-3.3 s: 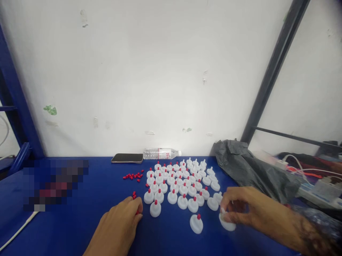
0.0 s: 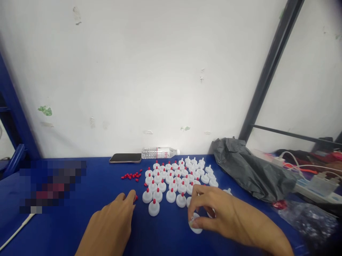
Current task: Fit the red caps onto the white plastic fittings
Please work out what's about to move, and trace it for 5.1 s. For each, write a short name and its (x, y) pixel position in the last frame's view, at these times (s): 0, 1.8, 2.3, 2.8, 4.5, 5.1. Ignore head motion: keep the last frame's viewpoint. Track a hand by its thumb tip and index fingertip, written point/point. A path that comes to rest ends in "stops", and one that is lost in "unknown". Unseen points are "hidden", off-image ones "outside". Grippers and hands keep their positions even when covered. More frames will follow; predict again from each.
white plastic fitting: hidden (183, 226) (209, 209) (204, 222) (170, 213) (177, 219)
right hand: (194, 228)/(194, 227) (183, 247)/(174, 220) (210, 215)/(205, 207) (212, 228)/(204, 226) (172, 231)/(155, 188) (173, 238)/(159, 192)

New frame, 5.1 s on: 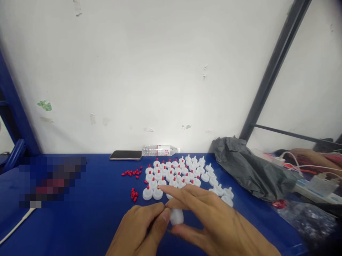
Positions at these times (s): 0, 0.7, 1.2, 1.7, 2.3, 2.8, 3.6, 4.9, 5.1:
white plastic fitting: (176, 216) (211, 207) stops
left hand: (166, 216)/(167, 221) (138, 168)/(138, 170) (145, 175)/(144, 177) (147, 179)/(144, 181) (138, 173)/(137, 175) (145, 187)/(145, 182) (141, 174)/(141, 177) unknown
right hand: (174, 235)/(160, 190) (207, 161)/(209, 164) (201, 167)/(204, 172) (201, 171)/(205, 176) (203, 175)/(204, 179) (201, 169)/(203, 176) stops

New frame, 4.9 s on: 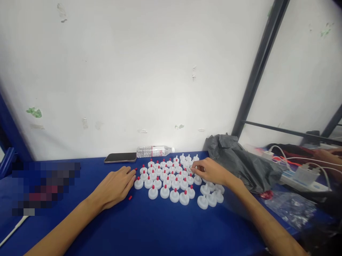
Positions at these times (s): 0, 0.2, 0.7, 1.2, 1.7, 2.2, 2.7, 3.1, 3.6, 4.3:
right hand: (193, 170)/(195, 175) (193, 170)/(195, 175) (192, 169)/(195, 175) (192, 170)/(195, 176) (191, 170)/(195, 176) (189, 178)/(191, 177) (178, 164)/(177, 161) (161, 186)/(161, 170) (167, 179)/(162, 169) (188, 176)/(190, 174)

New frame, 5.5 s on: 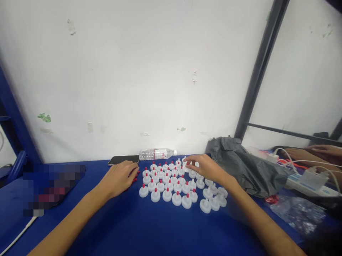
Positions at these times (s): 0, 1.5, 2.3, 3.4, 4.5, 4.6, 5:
white plastic fitting: hidden hidden hidden (188, 178) (176, 194) (175, 192) (172, 186)
right hand: (186, 166)/(184, 165) (176, 180)/(170, 171) (183, 174)/(185, 175) (185, 180)/(186, 179) (169, 214)/(162, 182) (168, 213)/(162, 181) (169, 194)/(165, 179)

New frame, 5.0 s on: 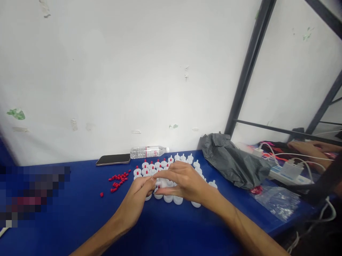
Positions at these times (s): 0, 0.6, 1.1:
left hand: (154, 175)/(145, 191) (120, 173)/(120, 177) (114, 178)/(118, 178)
right hand: (159, 193)/(156, 177) (180, 171)/(184, 173) (185, 195)/(180, 188)

